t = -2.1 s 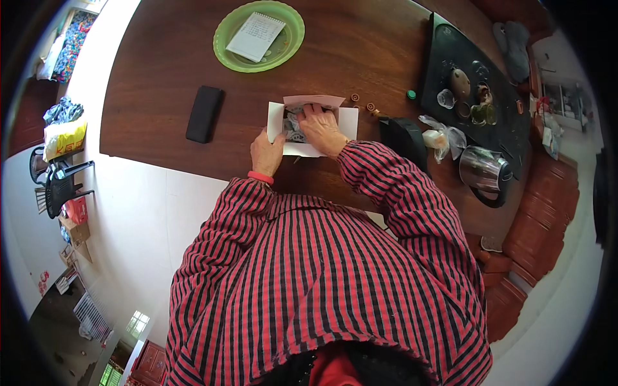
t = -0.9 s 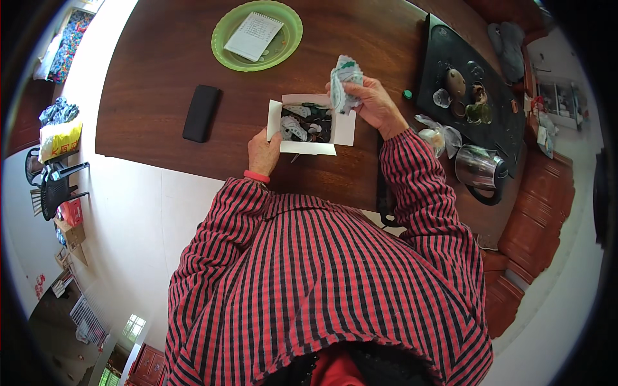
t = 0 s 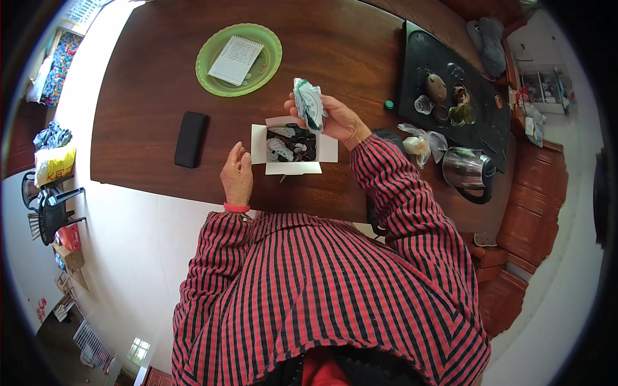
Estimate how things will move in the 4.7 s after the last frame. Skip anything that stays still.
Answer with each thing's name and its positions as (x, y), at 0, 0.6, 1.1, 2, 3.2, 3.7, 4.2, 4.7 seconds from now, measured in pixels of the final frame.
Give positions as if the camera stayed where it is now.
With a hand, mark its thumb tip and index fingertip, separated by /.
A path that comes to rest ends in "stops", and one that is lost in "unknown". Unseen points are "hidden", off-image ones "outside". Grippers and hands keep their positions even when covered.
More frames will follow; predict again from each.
bundle of white and green lace doilies: (309, 103) (303, 97) (291, 103) stops
right hand: (316, 90)/(293, 94) (298, 85)/(304, 86) (299, 87)/(307, 83) (304, 141)/(303, 138) (293, 140)/(291, 139) (288, 136)/(286, 138) (297, 139)/(297, 139) (281, 146)/(283, 147)

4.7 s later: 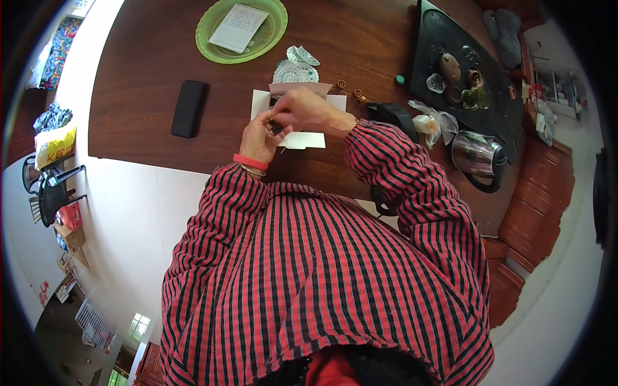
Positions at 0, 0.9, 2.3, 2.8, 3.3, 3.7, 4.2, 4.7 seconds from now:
handful of dark buttons: (274, 127) (271, 134) (265, 133) (270, 135) (265, 136) (267, 137) (255, 150) (246, 167)
left hand: (269, 111)/(278, 111) (269, 120)/(276, 114) (264, 121)/(272, 119) (268, 121)/(277, 118) (265, 120)/(268, 131) (266, 120)/(273, 123) (255, 128)/(255, 143) (246, 146)/(247, 160)
right hand: (282, 114)/(284, 116) (309, 114)/(308, 112) (303, 108)/(302, 106) (291, 119)/(289, 119) (302, 118)/(305, 118) (305, 110)/(307, 108) (289, 115)/(290, 113) (312, 113)/(309, 109)

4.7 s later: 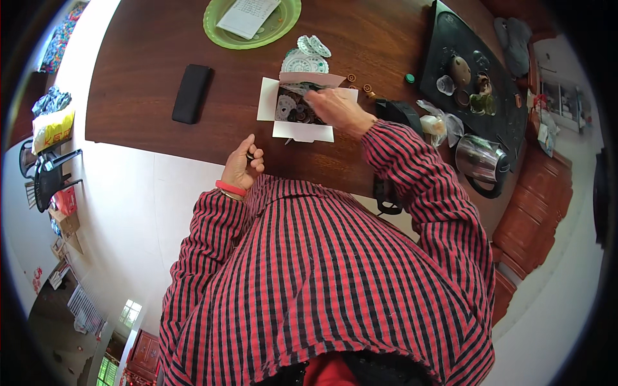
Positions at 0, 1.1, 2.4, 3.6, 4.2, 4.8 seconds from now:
small white lace piece: (286, 106) (288, 106) (292, 93) (296, 90) stops
handful of dark buttons: (250, 156) (258, 159) (274, 160) (280, 164) (278, 167) (276, 170)
left hand: (251, 134)/(251, 149) (260, 138)/(262, 151) (273, 148)/(279, 149) (278, 149)/(289, 150) (281, 153)/(287, 162) (279, 153)/(287, 158)
right hand: (322, 105)/(319, 101) (295, 112)/(288, 103) (306, 88)/(305, 84) (312, 104)/(316, 105) (310, 106)/(309, 105) (303, 110)/(305, 109)

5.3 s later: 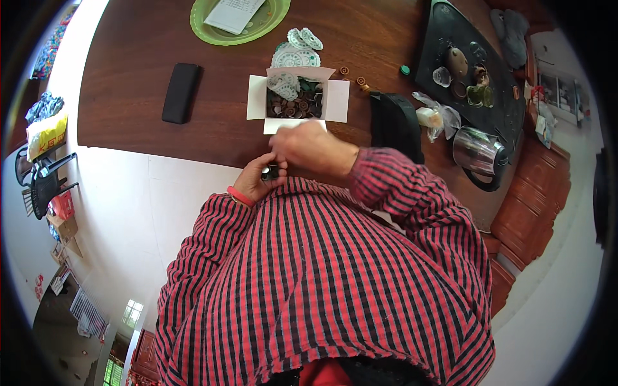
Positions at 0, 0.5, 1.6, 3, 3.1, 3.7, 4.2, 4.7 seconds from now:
handful of dark buttons: (269, 173) (270, 178) (272, 168) (279, 162) (278, 162) (280, 161) (270, 170) (269, 170)
left hand: (270, 152)/(278, 156) (277, 158)/(282, 168) (277, 149)/(284, 154) (274, 143)/(291, 143) (274, 141)/(292, 141) (274, 141)/(293, 141) (275, 149)/(281, 157) (272, 149)/(278, 157)
right hand: (285, 153)/(285, 150) (315, 102)/(316, 102) (306, 113)/(304, 115) (297, 142)/(292, 141) (297, 146)/(290, 144) (305, 119)/(303, 114) (314, 105)/(315, 105) (314, 108)/(314, 107)

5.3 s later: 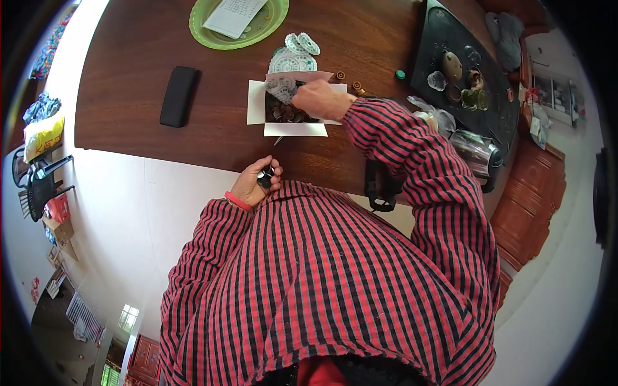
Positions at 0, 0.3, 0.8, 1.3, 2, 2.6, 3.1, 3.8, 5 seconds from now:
small white lace piece: (281, 90) (281, 90) (278, 89) hidden hidden (292, 101) stops
left hand: (268, 156)/(274, 164) (268, 155)/(272, 165) (269, 155)/(273, 164) (268, 156)/(272, 165) (271, 156)/(276, 164) (268, 155)/(275, 161) (282, 162)/(280, 176) (272, 154)/(271, 169) (270, 157)/(271, 169)
right hand: (309, 104)/(309, 102) (307, 97)/(317, 102) (292, 103)/(301, 108) (278, 103)/(280, 101) (278, 96)/(277, 93) (274, 178)/(277, 173) (311, 97)/(313, 97) (303, 127)/(309, 122) (311, 112)/(309, 107)

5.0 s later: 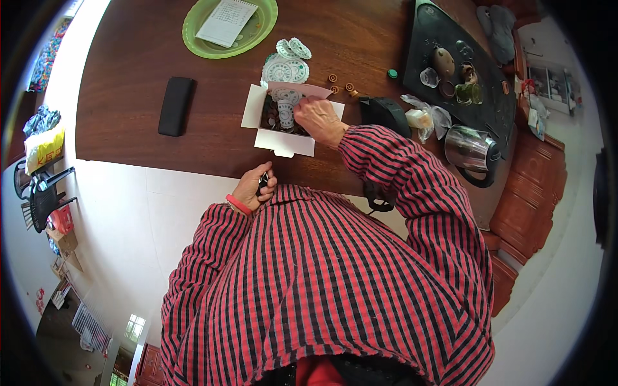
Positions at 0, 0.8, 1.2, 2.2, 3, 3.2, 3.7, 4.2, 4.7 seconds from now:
bundle of white and green lace doilies: (287, 65) (287, 65) (287, 65) (287, 65) (287, 65) (285, 63) (283, 67) (299, 66) (295, 53)
handful of dark buttons: (263, 182) (263, 183) (254, 188) (234, 201) (232, 201) (231, 201) (231, 199) (238, 200) (245, 201)
left hand: (267, 162)/(268, 174) (266, 162)/(270, 170) (274, 168)/(275, 173) (238, 177)/(237, 193) unknown
right hand: (305, 116)/(303, 111) (307, 122)/(306, 116) (271, 185)/(266, 176) (292, 91)/(264, 66) (295, 73)/(285, 38) (289, 84)/(264, 66) (289, 73)/(276, 70) (303, 64)/(290, 57) (304, 61)/(290, 46)

